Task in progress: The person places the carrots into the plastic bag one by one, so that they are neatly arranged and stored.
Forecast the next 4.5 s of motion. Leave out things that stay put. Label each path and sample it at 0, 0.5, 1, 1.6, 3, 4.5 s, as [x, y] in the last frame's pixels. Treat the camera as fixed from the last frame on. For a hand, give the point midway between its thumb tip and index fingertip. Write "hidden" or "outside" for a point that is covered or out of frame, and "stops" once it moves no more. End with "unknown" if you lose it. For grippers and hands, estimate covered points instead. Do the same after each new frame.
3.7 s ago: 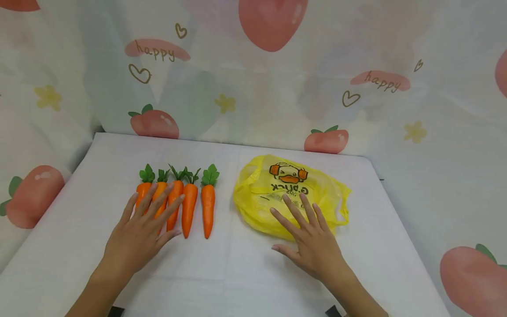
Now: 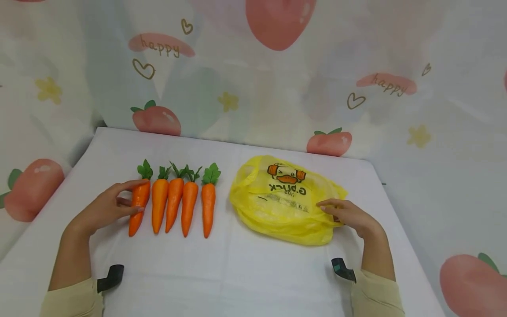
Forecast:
orange toy carrot: [139, 203] [143, 203] [155, 188] [180, 189] [249, 195] [278, 199]
left hand: [157, 196] [159, 193] [167, 181] [190, 180] [261, 189] [294, 193]

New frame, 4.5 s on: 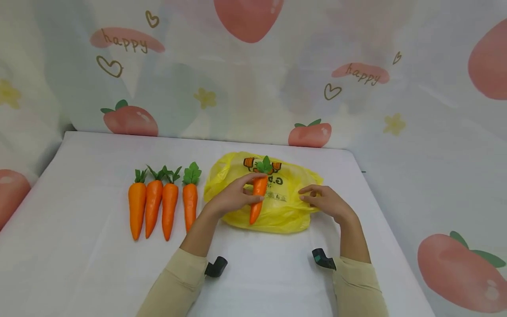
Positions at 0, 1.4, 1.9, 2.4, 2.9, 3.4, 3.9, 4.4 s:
orange toy carrot: [258, 194] [277, 186] [283, 186] stops
left hand: [275, 187] [291, 179] [297, 181] [298, 182] [297, 182] [296, 184] [287, 179] [274, 178]

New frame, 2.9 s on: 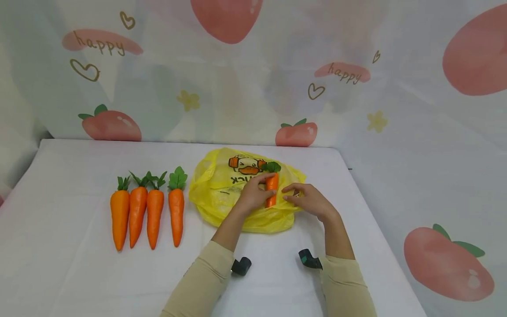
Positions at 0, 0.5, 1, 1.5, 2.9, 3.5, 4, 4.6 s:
left hand: [284, 182] [283, 184] [274, 179] [261, 179] [222, 198] [183, 201] [148, 195] [129, 193]

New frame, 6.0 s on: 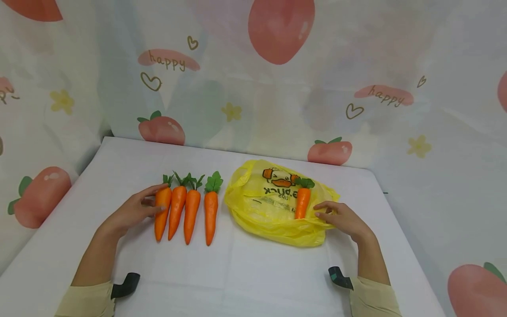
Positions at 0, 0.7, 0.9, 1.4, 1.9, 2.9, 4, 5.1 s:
light orange toy carrot: [162, 210] [159, 208] [156, 207] [158, 207] [166, 203] [187, 217] [211, 239] [236, 239]
left hand: [178, 196] [174, 198] [172, 196] [173, 195] [181, 192] [202, 205] [227, 229] [254, 230]

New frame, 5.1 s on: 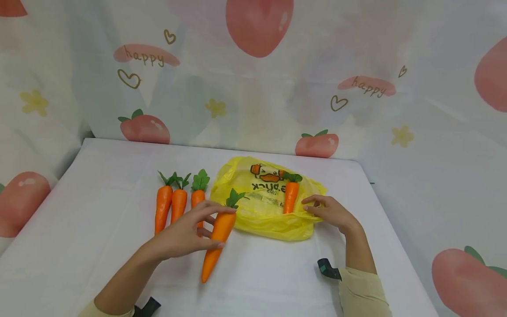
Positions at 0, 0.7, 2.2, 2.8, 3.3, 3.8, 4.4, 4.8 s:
light orange toy carrot: [219, 238] [230, 226] [252, 209] [258, 206] [263, 203] [269, 198] [272, 196] [274, 194]
left hand: [240, 228] [251, 216] [269, 200] [276, 197] [279, 193] [286, 190] [286, 187] [289, 185]

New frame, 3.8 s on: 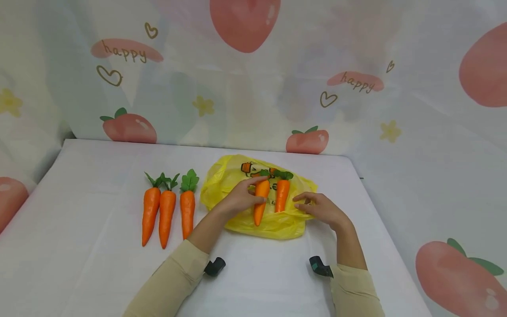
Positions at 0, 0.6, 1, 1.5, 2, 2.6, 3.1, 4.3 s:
light orange toy carrot: [261, 197] [264, 194] [266, 193] [268, 191] [270, 192] stops

